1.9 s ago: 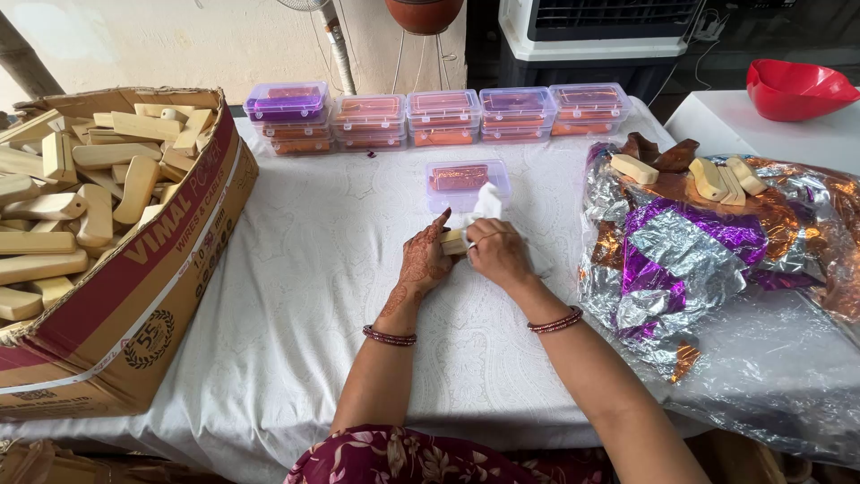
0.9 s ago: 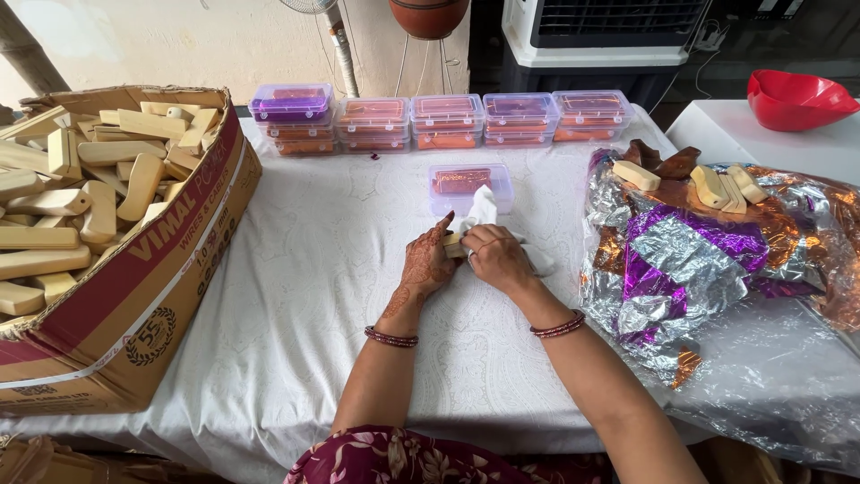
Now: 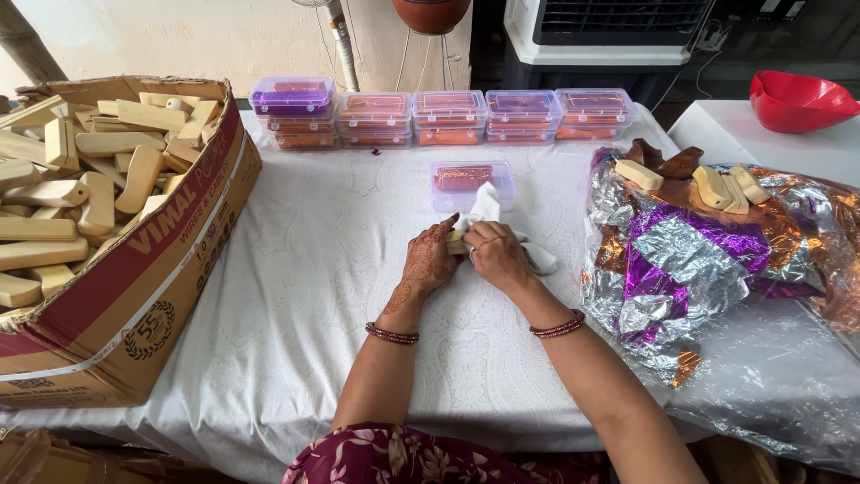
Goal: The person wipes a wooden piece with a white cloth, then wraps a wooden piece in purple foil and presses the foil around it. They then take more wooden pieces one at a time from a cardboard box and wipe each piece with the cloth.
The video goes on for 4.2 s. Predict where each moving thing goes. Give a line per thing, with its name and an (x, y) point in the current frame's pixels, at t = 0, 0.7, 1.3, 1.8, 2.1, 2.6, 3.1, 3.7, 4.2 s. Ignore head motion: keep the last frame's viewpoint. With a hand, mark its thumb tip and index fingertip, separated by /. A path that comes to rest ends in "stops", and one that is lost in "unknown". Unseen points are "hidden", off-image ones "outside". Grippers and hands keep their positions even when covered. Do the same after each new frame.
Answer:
white cloth: (490, 215) (503, 213) (511, 215) (506, 213) (509, 215) (514, 211) (499, 214) (478, 218) (481, 218)
pale wooden piece: (458, 242) (463, 241) (466, 239) (462, 240) (461, 239) (468, 239) (459, 241) (468, 237) (475, 232)
right hand: (475, 246)/(466, 239) (480, 235)/(473, 235) (488, 234)/(484, 235) (480, 234)/(477, 236) (482, 230)/(479, 233) (494, 234)/(488, 232) (476, 239)/(468, 232) (464, 248)/(455, 248) (465, 245)/(455, 244)

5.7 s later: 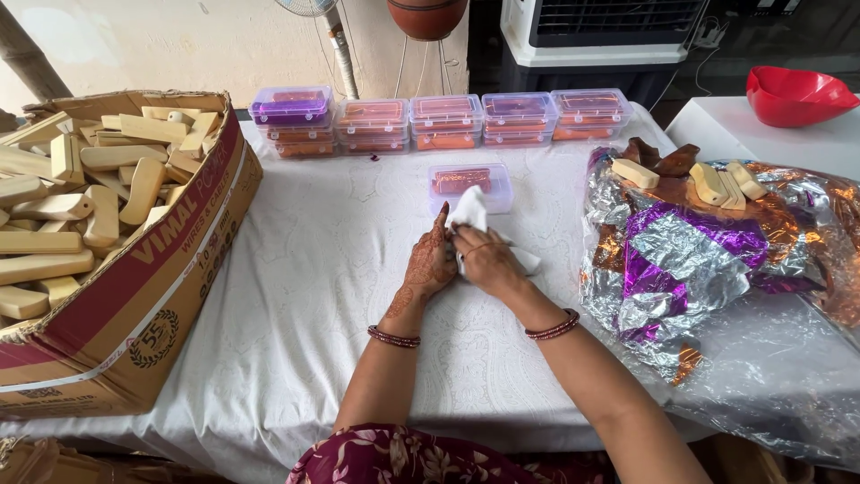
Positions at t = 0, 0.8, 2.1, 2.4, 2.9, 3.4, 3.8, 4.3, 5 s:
white cloth: (478, 221) (499, 214) (494, 213) (501, 216) (499, 214) (504, 185) (533, 199) (572, 225) (572, 225)
pale wooden piece: hidden (460, 242) (457, 243) (461, 243) (463, 243) (463, 234) (477, 217) (485, 235) (493, 242)
left hand: (452, 260)/(444, 202) (456, 261)/(443, 202) (457, 261)/(445, 202) (458, 262)/(444, 203) (466, 261)/(449, 205) (458, 231)/(471, 226) (470, 236)/(461, 213) (465, 253)/(467, 228) (649, 390)/(683, 381)
right hand: (465, 248)/(453, 240) (483, 241)/(476, 222) (478, 243)/(470, 225) (486, 249)/(483, 224) (484, 256)/(481, 222) (464, 235)/(468, 202) (526, 206)/(532, 185) (508, 201)/(517, 172) (689, 425)/(699, 425)

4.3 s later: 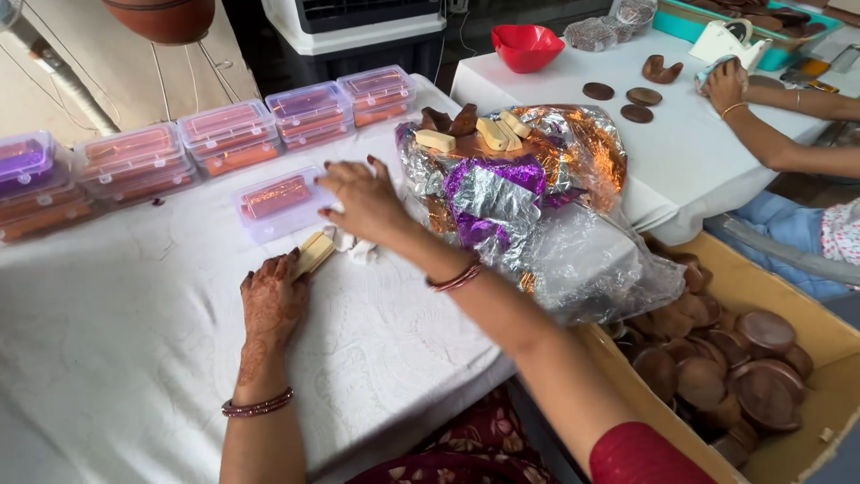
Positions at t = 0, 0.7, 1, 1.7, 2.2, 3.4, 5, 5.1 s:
pale wooden piece: (312, 254) (309, 273) stops
purple and silver foil sheet: (492, 208) (492, 208) (492, 208) (492, 208) (492, 208) (548, 323) (320, 284) (310, 281)
left hand: (303, 278)/(295, 251) (501, 336)/(522, 317) (506, 336)/(521, 309) (504, 334)/(515, 312) (498, 316)/(513, 285) (495, 319)/(524, 295) (282, 276)/(279, 258) (295, 278)/(276, 265)
right hand: (322, 212)/(319, 179) (538, 350)/(544, 347) (530, 329)/(532, 313) (521, 321)/(534, 281) (524, 250)/(526, 220) (562, 332)/(558, 318) (350, 235)/(330, 223) (353, 264)/(322, 232)

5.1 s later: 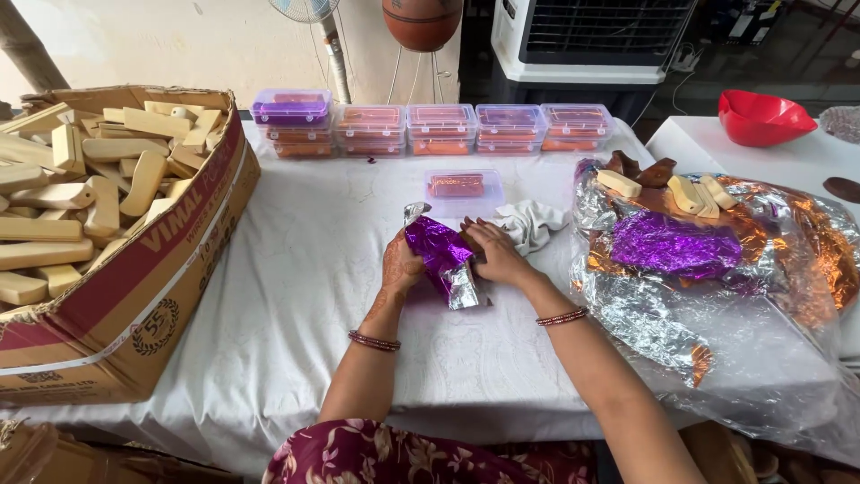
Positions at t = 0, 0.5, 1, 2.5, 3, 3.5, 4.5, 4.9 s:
pale wooden piece: (466, 235) (472, 235) (440, 253) (457, 252) (458, 247) (460, 252) (457, 250) hidden
left hand: (429, 250)/(419, 233) (422, 262)/(423, 232) (449, 267)/(440, 238) (448, 282)/(437, 243) (442, 272)/(442, 240) (440, 273)/(438, 248) (444, 271)/(435, 248) (461, 278)/(450, 248)
right hand: (479, 258)/(465, 221) (484, 257)/(485, 229) (455, 275)/(444, 255) (467, 273)/(457, 249) (462, 272)/(468, 233) (464, 283)/(469, 246) (471, 296)/(469, 278) (470, 258)/(472, 254)

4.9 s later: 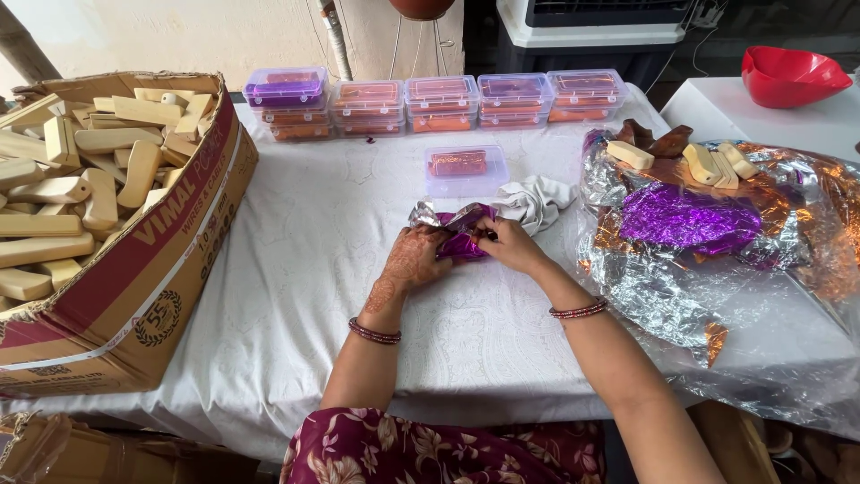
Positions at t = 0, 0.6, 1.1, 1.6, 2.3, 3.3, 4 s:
left hand: (464, 266)/(453, 235) (448, 247)/(445, 234) (447, 243)/(447, 236) (447, 241)/(444, 237) (433, 234)/(426, 218) (459, 267)/(456, 238) (459, 257)/(456, 236)
right hand: (474, 244)/(476, 240) (471, 236)/(478, 235) (470, 234)/(483, 236) (484, 233)/(490, 231) (459, 264)/(461, 240) (469, 261)/(468, 227) (471, 256)/(469, 231)

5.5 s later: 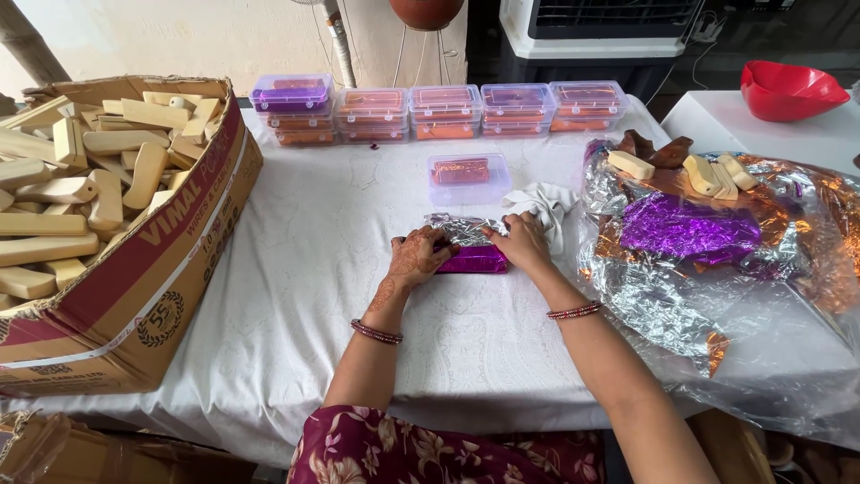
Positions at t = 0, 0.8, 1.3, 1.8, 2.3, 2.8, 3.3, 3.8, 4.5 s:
left hand: (457, 250)/(446, 244) (452, 250)/(448, 245) (453, 249)/(447, 245) (457, 244)/(436, 224) (448, 250)/(444, 243) (445, 256)/(449, 241) (444, 257)/(447, 247) (444, 256)/(446, 244) (431, 254)/(431, 237)
right hand: (482, 229)/(504, 220) (504, 223)/(503, 230) (475, 250)/(484, 245) (475, 247)/(480, 242) (482, 246)/(477, 237) (479, 248)/(479, 240) (480, 254)/(479, 246) (484, 256)/(478, 247) (476, 266)/(471, 243)

